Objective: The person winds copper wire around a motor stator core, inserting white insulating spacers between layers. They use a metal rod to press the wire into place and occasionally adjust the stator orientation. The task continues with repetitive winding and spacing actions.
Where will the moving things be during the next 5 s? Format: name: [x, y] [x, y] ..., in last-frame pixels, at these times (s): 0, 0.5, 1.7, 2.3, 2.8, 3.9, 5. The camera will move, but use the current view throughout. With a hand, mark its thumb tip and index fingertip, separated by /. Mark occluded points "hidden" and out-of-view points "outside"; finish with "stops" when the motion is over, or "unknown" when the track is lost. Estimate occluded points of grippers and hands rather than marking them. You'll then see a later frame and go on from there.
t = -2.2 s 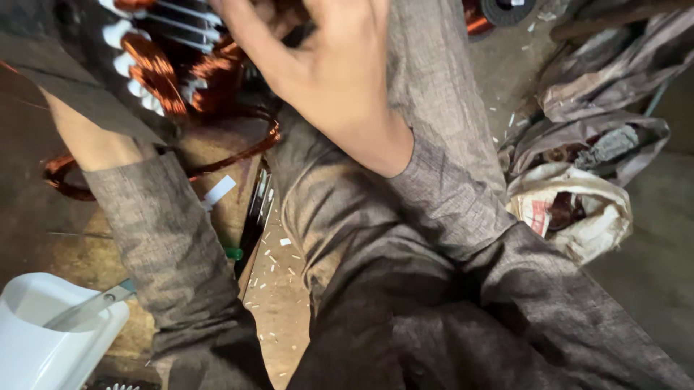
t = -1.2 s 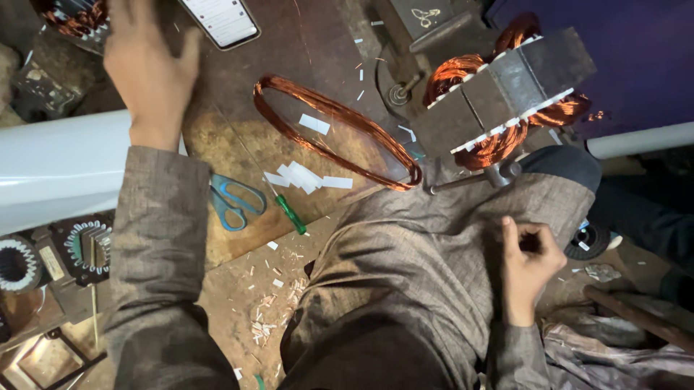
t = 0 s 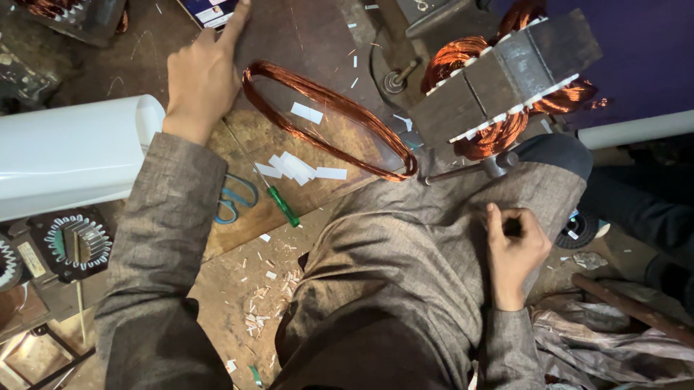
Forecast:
smartphone: [210, 8] [210, 8] [210, 8] [210, 8] [210, 8] [222, 31] [223, 30]
left hand: [225, 58]/outside [221, 66]/[222, 26] [226, 63]/[232, 17] [215, 53]/[218, 9] [219, 62]/[230, 19] [184, 22]/[175, 25] [202, 27]/[181, 29]

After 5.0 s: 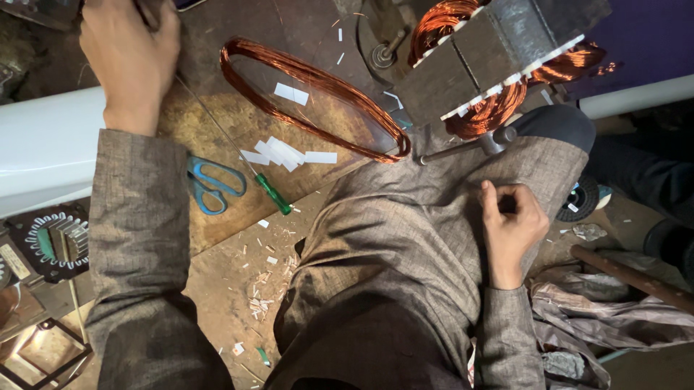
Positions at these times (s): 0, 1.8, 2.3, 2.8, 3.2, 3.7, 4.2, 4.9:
smartphone: [186, 2] hidden hidden hidden outside stops
right hand: [489, 182]/[499, 198] [488, 183]/[499, 196] [487, 182]/[498, 198] [485, 183]/[496, 197] [482, 187]/[493, 202] [454, 188]/[465, 196] [533, 131]/[552, 139] [502, 124]/[506, 126]

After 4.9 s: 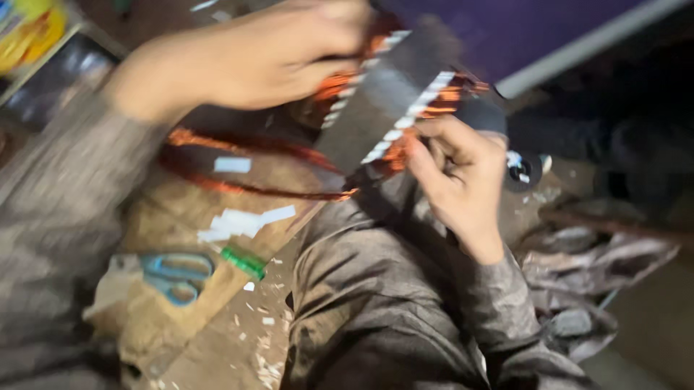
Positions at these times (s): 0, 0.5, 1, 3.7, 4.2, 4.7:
left hand: [359, 81]/[366, 66] [343, 64]/[317, 46] [319, 109]/[324, 87] unknown
right hand: [415, 142]/[420, 143] [397, 153]/[416, 137] [399, 162]/[398, 152] [400, 139]/[410, 146] [410, 151]/[426, 167] [391, 149]/[405, 146]

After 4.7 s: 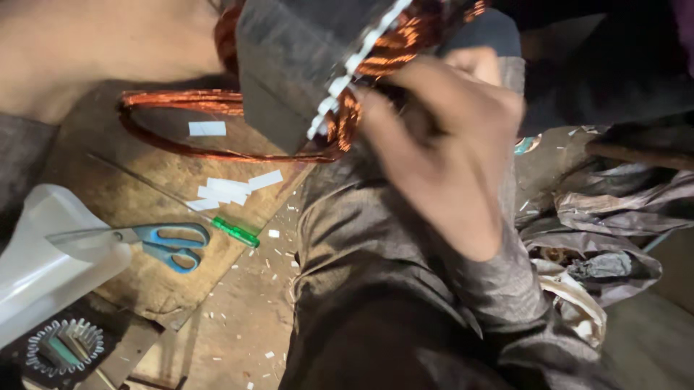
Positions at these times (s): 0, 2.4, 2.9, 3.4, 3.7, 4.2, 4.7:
right hand: [366, 99]/[383, 94] [414, 139]/[449, 145] [409, 146]/[445, 135] [430, 158]/[481, 134] [383, 144]/[388, 149] [344, 143]/[362, 137] [345, 145]/[365, 149]

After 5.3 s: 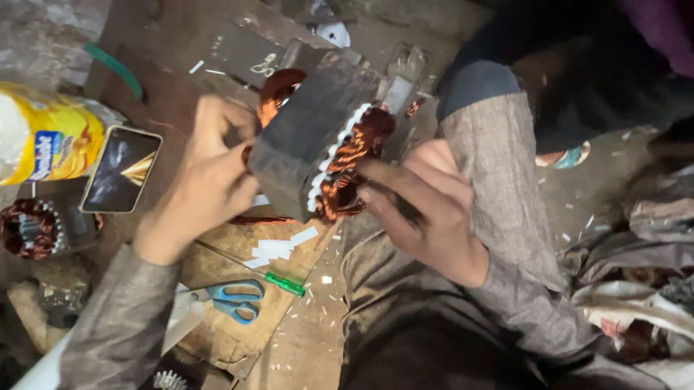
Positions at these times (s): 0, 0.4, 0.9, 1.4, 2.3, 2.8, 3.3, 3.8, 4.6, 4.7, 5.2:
small white insulating paper strip: hidden hidden hidden hidden [351, 237] [411, 221] [432, 237] [428, 235] [355, 181] [351, 179] hidden
left hand: [272, 171]/[278, 140] [352, 200]/[311, 133] [334, 199]/[300, 128] [338, 197]/[287, 142] [298, 248]/[273, 251] [403, 230]/[401, 218] [428, 254]/[415, 235] [411, 241]/[401, 234] [327, 221]/[290, 136] [326, 222]/[293, 139] [327, 230]/[310, 122]
right hand: [360, 192]/[366, 170] [378, 163]/[381, 164] [392, 161]/[406, 167] [390, 192]/[401, 177] [361, 233]/[357, 227] [427, 217]/[424, 208] [436, 229]/[437, 217] [428, 236]/[434, 226] [367, 182]/[371, 173] [367, 182]/[369, 172] [368, 184]/[365, 169]

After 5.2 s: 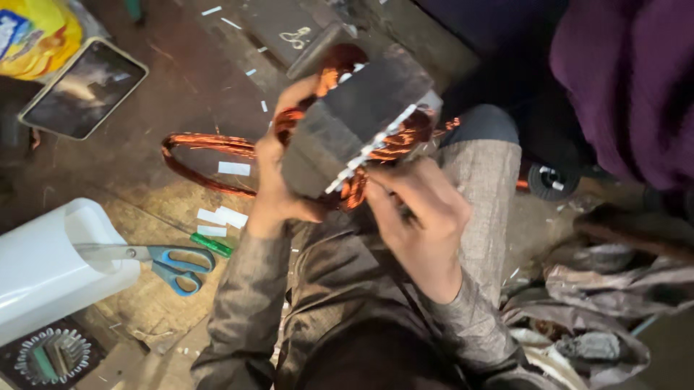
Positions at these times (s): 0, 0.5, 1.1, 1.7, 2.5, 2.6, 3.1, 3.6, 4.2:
metal vise handle: [391, 184] [391, 184] [391, 184] [391, 184] hidden hidden hidden [393, 171] [445, 207]
left hand: [325, 216]/[330, 105] [355, 205]/[343, 103] [361, 192]/[337, 108] [338, 208]/[327, 94] [311, 90]/[319, 72] [308, 91]/[318, 78] [320, 88]/[322, 87] [343, 83]/[342, 35] [353, 97]/[347, 4]
right hand: [376, 182]/[379, 167] [403, 159]/[419, 169] [410, 157]/[421, 163] [391, 177]/[399, 177] [382, 169]/[403, 144] [389, 176]/[404, 144] [394, 173]/[420, 131] [417, 149]/[378, 162] [413, 240]/[416, 199]

